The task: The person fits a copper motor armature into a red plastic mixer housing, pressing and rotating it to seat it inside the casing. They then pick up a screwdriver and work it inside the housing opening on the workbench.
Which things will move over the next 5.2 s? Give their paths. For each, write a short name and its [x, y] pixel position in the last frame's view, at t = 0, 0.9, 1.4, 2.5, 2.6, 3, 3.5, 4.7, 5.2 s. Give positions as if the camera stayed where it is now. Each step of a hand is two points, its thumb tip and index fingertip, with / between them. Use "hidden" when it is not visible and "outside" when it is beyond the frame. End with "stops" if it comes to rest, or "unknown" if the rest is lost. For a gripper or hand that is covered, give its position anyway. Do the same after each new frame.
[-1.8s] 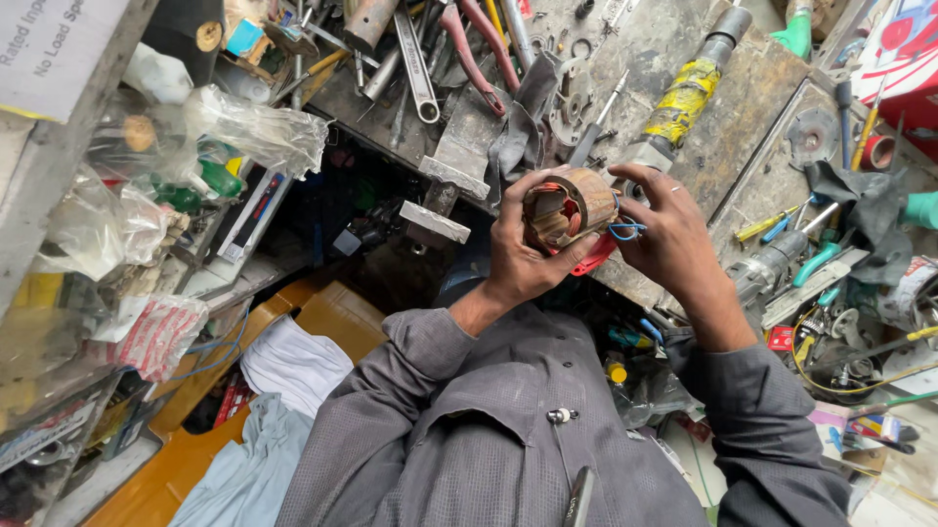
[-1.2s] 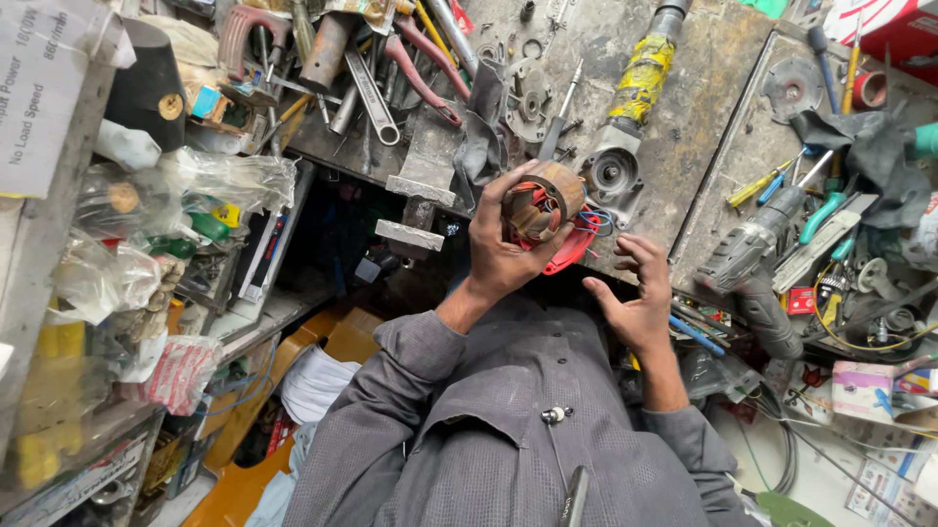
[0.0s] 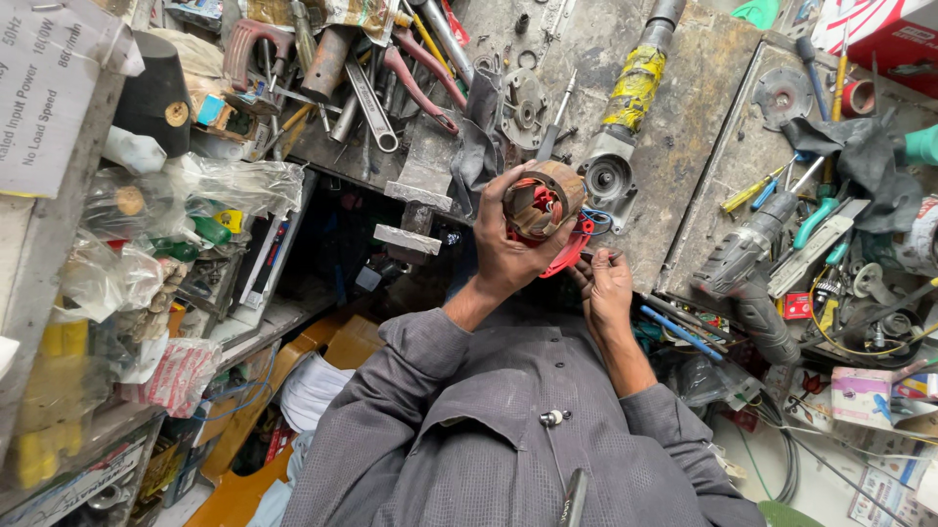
copper-wound motor core with blue wires: [544, 202] [532, 207] [526, 206] [523, 204] [519, 202] [523, 206] [524, 198] [552, 224] [549, 211]
left hand: [572, 223]/[522, 168] [558, 224]/[509, 173] [548, 221]/[496, 173] [548, 223]/[502, 173] [544, 216]/[497, 167] [546, 216]/[502, 171] [546, 214]/[504, 167] [571, 241]/[550, 196] [567, 232]/[541, 179]
right hand: [602, 235]/[596, 235] [605, 260]/[627, 240] [566, 236]/[569, 219] [575, 259]/[576, 215] [597, 259]/[605, 220] [564, 258]/[563, 234] [581, 268]/[581, 267] [583, 276]/[576, 283] [572, 287]/[570, 293]

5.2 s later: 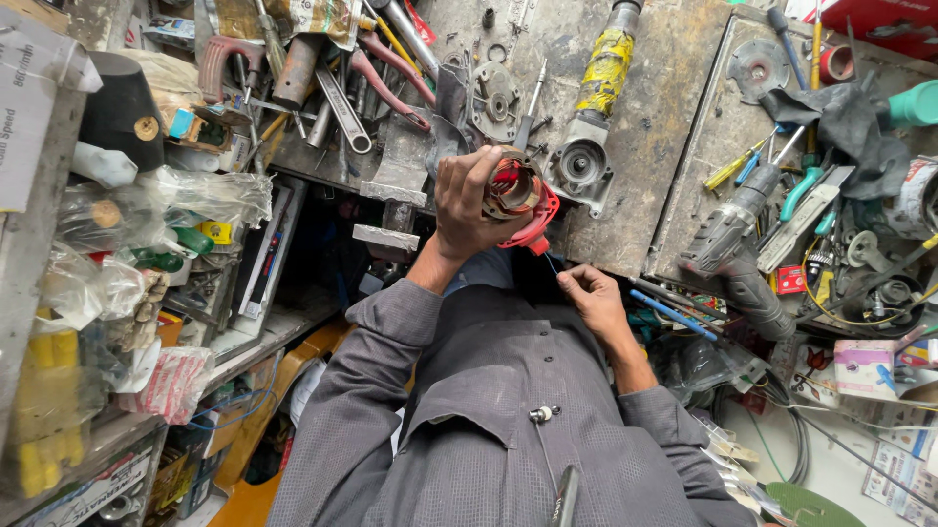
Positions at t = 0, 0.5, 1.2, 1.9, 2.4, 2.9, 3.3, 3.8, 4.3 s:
copper-wound motor core with blue wires: [511, 184] [511, 190] [512, 187] [515, 201] [523, 205] [529, 214] [534, 224] [538, 233] [530, 233]
red plastic mixer housing: [533, 218] [533, 218] [533, 218] [533, 202] [537, 200] [538, 210] [530, 205] [522, 198] [516, 200]
left hand: [535, 206]/[497, 150] [537, 210]/[500, 153] [533, 205]/[500, 154] [536, 216]/[506, 165] [546, 219]/[515, 169] [547, 230]/[524, 166] [544, 241]/[535, 186] [540, 251]/[543, 211] [529, 261]/[533, 233]
right hand: [553, 266]/[553, 273] [563, 253]/[571, 236] [557, 259]/[584, 226] [507, 254]/[559, 172] [518, 259]/[557, 171] [516, 263]/[553, 177] [516, 269]/[554, 184] [517, 259]/[564, 179] [518, 267]/[552, 184]

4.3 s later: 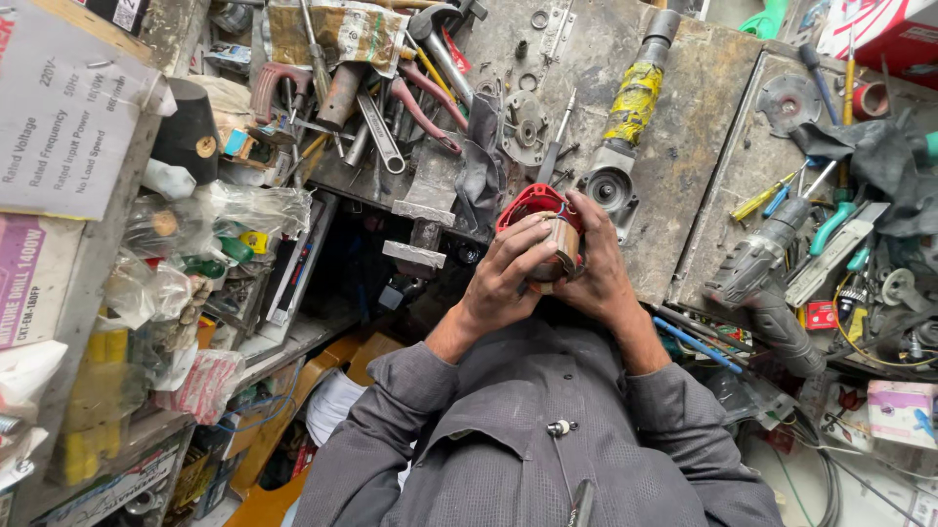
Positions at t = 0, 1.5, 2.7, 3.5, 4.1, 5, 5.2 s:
copper-wound motor core with blue wires: [550, 246] [544, 250] [553, 247] [555, 246] [551, 241] [527, 239] [528, 239]
red plastic mixer housing: [536, 212] [538, 223] [542, 222] [547, 223] [552, 225] [553, 243] [555, 243]
left hand: [548, 275]/[553, 245] [567, 267]/[543, 218] [578, 265]/[550, 217] [575, 264]/[546, 216] [568, 253]/[536, 211] [531, 283]/[544, 203] [535, 283]/[544, 203]
right hand: [536, 281]/[575, 196] [543, 274]/[567, 201] [552, 273]/[593, 203] [549, 268]/[608, 215] [539, 274]/[579, 204] [581, 275]/[600, 209] [587, 267]/[591, 234]

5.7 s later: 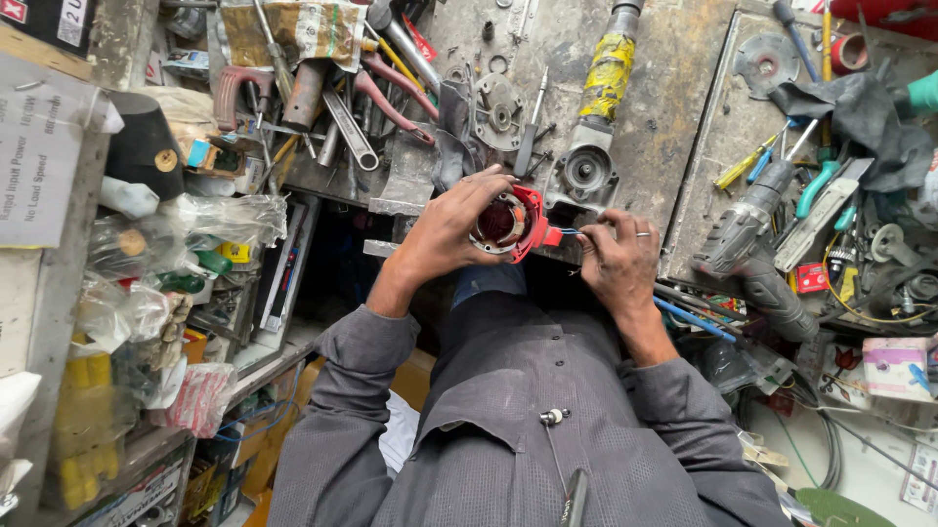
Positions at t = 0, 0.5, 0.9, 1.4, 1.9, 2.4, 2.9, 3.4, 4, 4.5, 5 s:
copper-wound motor core with blue wires: [498, 221] [503, 220] [509, 223] [506, 220] [514, 218] [509, 218] [505, 219] [508, 222] [512, 225] [519, 227] [520, 225]
red plastic mixer housing: [523, 224] [522, 225] [528, 228] [525, 219] [518, 210] [514, 210] [507, 213] [509, 216] [510, 219] [514, 214] [512, 223]
left hand: [505, 256]/[511, 180] [505, 276]/[512, 181] [508, 285]/[521, 187] [524, 276]/[512, 181] [522, 278]/[499, 169] [460, 236]/[464, 153] [448, 227]/[467, 154] [457, 229]/[470, 157] [500, 221]/[470, 166] [521, 228]/[475, 169] [509, 249]/[466, 167]
right hand: [580, 238]/[586, 230] [599, 252]/[606, 253] [600, 244]/[608, 230] [520, 261]/[528, 183] [517, 261]/[519, 181] [508, 251]/[518, 184] [504, 254]/[512, 183] [505, 252]/[521, 188] [508, 261]/[521, 195] [511, 262]/[529, 200] [516, 265]/[536, 199]

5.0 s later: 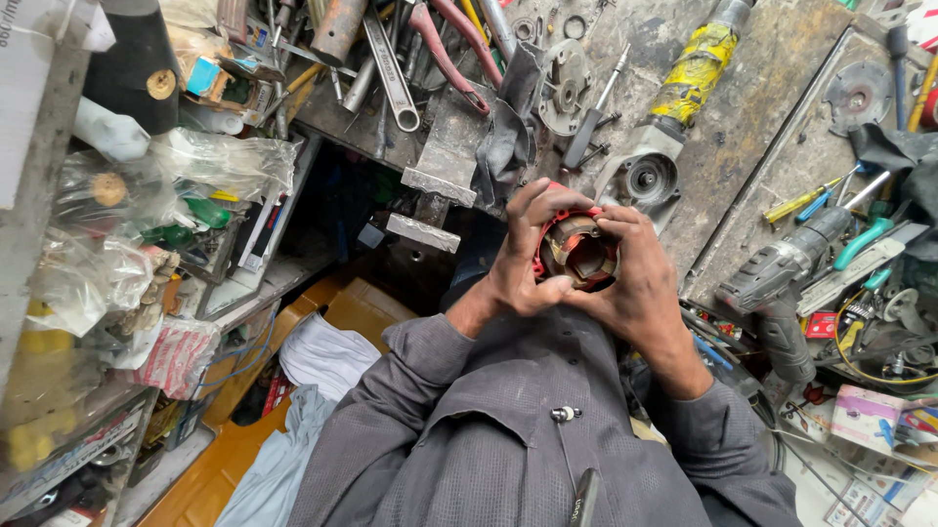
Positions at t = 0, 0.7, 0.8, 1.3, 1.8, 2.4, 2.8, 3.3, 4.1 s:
copper-wound motor core with blue wires: [582, 249] [573, 244] [574, 242] [570, 239] [573, 241] [570, 240] [572, 237] [574, 236] [562, 245]
red plastic mixer housing: [573, 244] [563, 236] [565, 234] [567, 229] [566, 231] [563, 231] [563, 226] [565, 226] [559, 214]
left hand: [568, 276]/[541, 176] [558, 244]/[534, 160] [558, 243]/[533, 161] [548, 220]/[534, 160] [547, 213]/[537, 169] [548, 222]/[537, 170] [552, 216]/[537, 162] [565, 224]/[537, 166] [553, 246]/[540, 191]
right hand: [560, 282]/[603, 221] [555, 276]/[591, 209] [557, 277]/[592, 209] [553, 278]/[590, 198] [550, 267]/[584, 202] [549, 267]/[582, 197] [548, 262]/[583, 198] [551, 262]/[586, 197] [588, 251]/[593, 196]

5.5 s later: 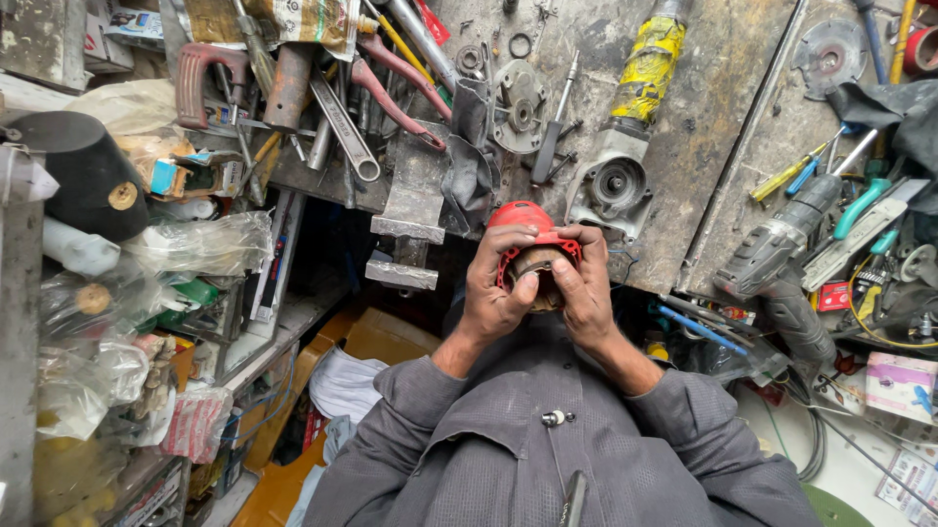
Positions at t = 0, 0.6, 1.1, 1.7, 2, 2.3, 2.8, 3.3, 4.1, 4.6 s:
copper-wound motor core with blue wires: [538, 275] [540, 275] [539, 262] [537, 259] [538, 256] [538, 256] [538, 253] [539, 253] [556, 267] [533, 267]
red plastic mixer housing: [529, 239] [530, 239] [536, 254] [534, 256] [537, 253] [536, 253] [536, 251] [539, 250] [551, 263] [529, 266]
left hand: [534, 274]/[527, 238] [537, 271]/[533, 237] [526, 249]/[519, 210] [523, 289]/[505, 205] [521, 290]/[507, 203] [518, 288]/[510, 203] [526, 256]/[516, 198] [528, 257]/[519, 197] [541, 314]/[533, 208] [513, 290]/[494, 216]
right hand: [557, 264]/[559, 233] [555, 255]/[561, 231] [574, 263]/[585, 207] [533, 294]/[579, 212] [536, 293]/[579, 209] [533, 292]/[580, 210] [567, 253]/[558, 212] [563, 253]/[558, 213] [537, 310]/[581, 206] [499, 308]/[555, 215]

